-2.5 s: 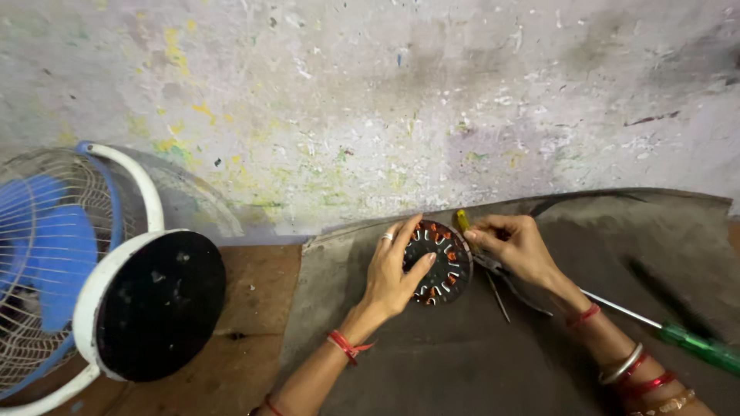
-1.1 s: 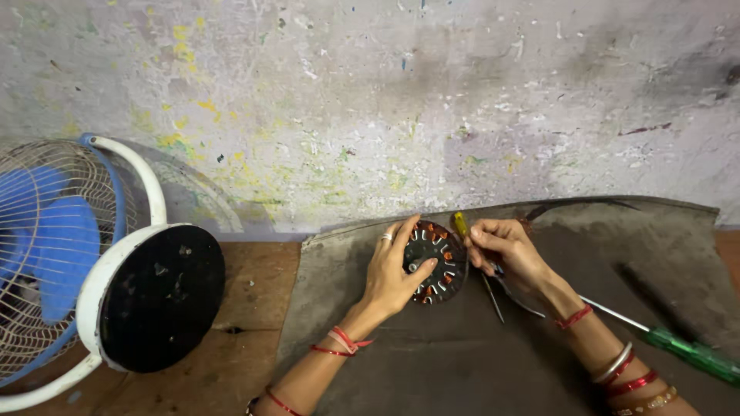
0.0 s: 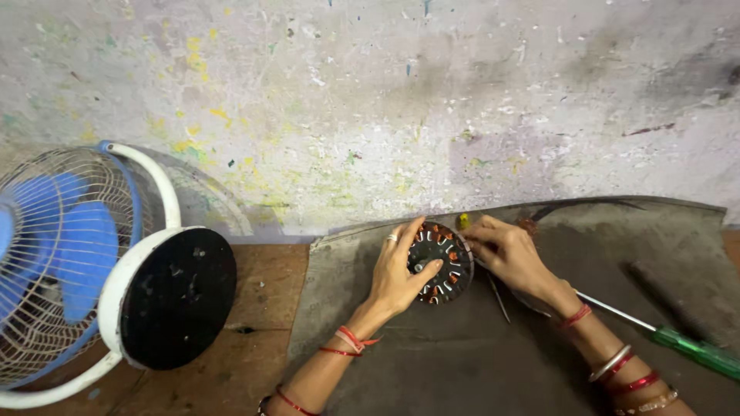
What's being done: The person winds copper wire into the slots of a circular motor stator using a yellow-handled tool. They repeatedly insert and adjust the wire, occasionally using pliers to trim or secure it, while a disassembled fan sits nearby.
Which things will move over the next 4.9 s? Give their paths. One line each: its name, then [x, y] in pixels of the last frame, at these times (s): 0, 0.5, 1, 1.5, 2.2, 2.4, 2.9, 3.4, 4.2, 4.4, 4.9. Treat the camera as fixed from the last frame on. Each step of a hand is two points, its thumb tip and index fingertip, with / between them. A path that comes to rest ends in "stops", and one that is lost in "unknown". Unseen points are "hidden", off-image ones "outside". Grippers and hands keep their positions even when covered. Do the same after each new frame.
left hand: [438, 264]/[420, 218] [443, 264]/[422, 218] [434, 255]/[412, 218] [431, 251]/[418, 214] [463, 287]/[436, 218] [462, 285]/[436, 221] [458, 274]/[442, 223] [457, 278]/[447, 225] [461, 288]/[447, 229] [463, 291]/[446, 229] [461, 286]/[434, 229]
right hand: [472, 247]/[464, 233] [470, 239]/[475, 233] [468, 212]/[466, 218] [464, 234]/[467, 227] [465, 240]/[468, 234] [464, 241]/[468, 234] [470, 239]/[474, 235] [465, 252]/[483, 260] [496, 223]/[493, 228] [478, 220]/[478, 230] [463, 245]/[461, 234]

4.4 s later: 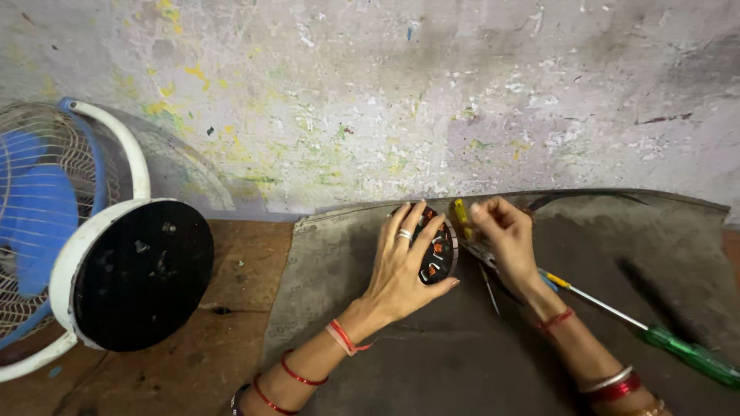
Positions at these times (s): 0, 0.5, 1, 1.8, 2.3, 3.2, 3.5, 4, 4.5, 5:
left hand: [454, 281]/[440, 216] [453, 276]/[428, 215] [451, 276]/[436, 231] [451, 276]/[441, 229] [452, 276]/[437, 229] [451, 275]/[437, 224] [450, 270]/[432, 221] [450, 272]/[433, 221] [450, 273]/[438, 228] [451, 275]/[439, 228]
right hand: [475, 207]/[474, 217] [457, 233]/[456, 221] [459, 224]/[465, 218] [459, 221]/[465, 218] [454, 226]/[458, 224] [454, 227]/[456, 224] [467, 220]/[461, 222] [465, 228]/[461, 214] [457, 223]/[460, 214] [453, 226]/[456, 220]

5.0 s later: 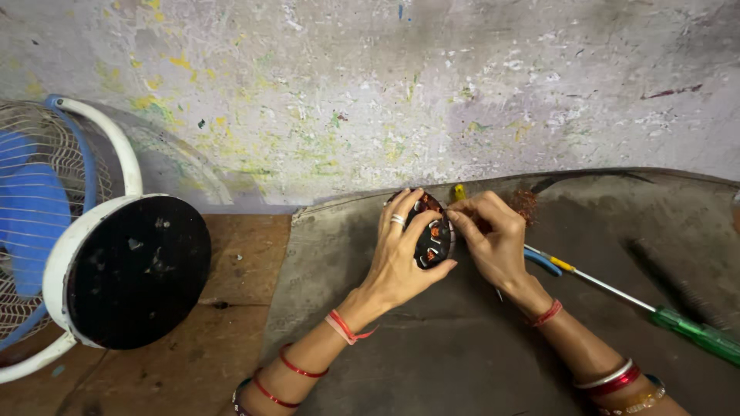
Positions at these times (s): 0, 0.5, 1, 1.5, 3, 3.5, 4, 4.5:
right hand: [452, 213]/[456, 207] [449, 220]/[452, 214] [470, 214]/[464, 219] [458, 219]/[456, 205] [453, 214]/[460, 210] [475, 211]/[478, 210] [463, 229]/[466, 222] [465, 230]/[473, 226]

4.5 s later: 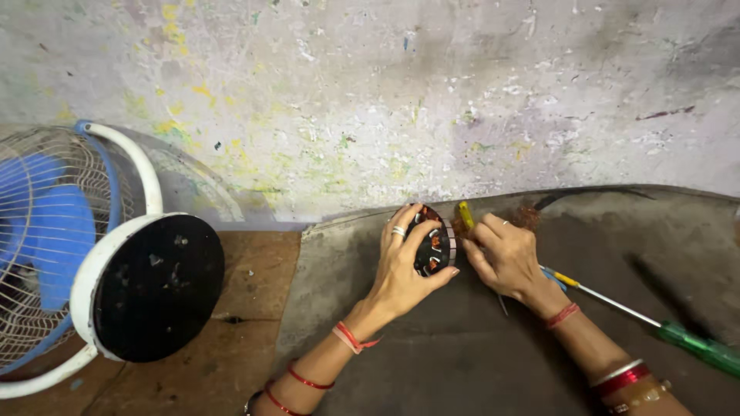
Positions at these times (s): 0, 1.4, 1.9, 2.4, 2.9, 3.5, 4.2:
right hand: [467, 241]/[474, 237] [462, 235]/[459, 224] [461, 226]/[463, 219] [459, 227]/[462, 221] [458, 235]/[458, 225] [458, 239]/[456, 228] [462, 209]/[459, 217]

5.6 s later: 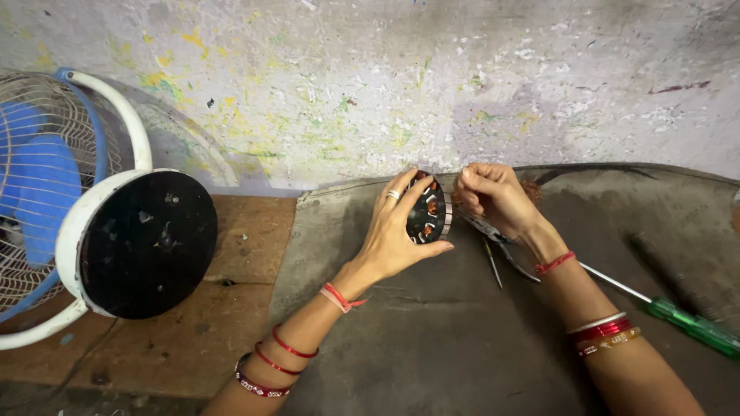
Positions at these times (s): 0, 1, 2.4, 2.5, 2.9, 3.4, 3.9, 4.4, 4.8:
right hand: [466, 171]/[471, 192] [454, 185]/[452, 184] [445, 182]/[441, 183] [445, 181]/[442, 183] [460, 180]/[458, 184] [465, 190]/[466, 200] [467, 187]/[467, 197] [462, 188]/[457, 193] [458, 185]/[454, 189]

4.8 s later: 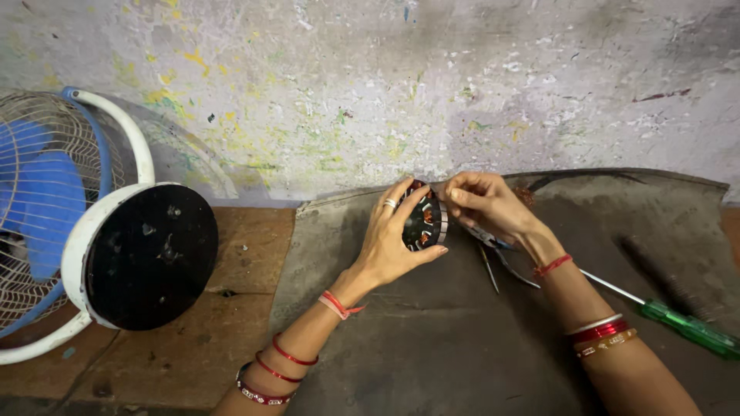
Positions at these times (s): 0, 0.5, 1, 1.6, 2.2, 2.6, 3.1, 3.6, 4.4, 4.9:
round black motor stator with copper windings: [422, 215] [420, 215] [421, 215] [421, 216] [422, 215] [418, 221] [432, 237] [428, 236] [419, 235] [417, 235]
left hand: [441, 250]/[426, 188] [440, 250]/[425, 187] [441, 250]/[426, 188] [441, 250]/[425, 187] [441, 251]/[425, 188] [439, 245]/[410, 176] [441, 247]/[414, 184] [436, 247]/[418, 186] unknown
right hand: [452, 192]/[448, 196] [449, 198]/[453, 209] [446, 221]/[451, 214] [455, 220]/[459, 223] [478, 169]/[477, 175] [477, 164]/[474, 174] [479, 162]/[480, 173] [460, 182]/[464, 189] [446, 204]/[450, 206] [442, 204]/[448, 204]

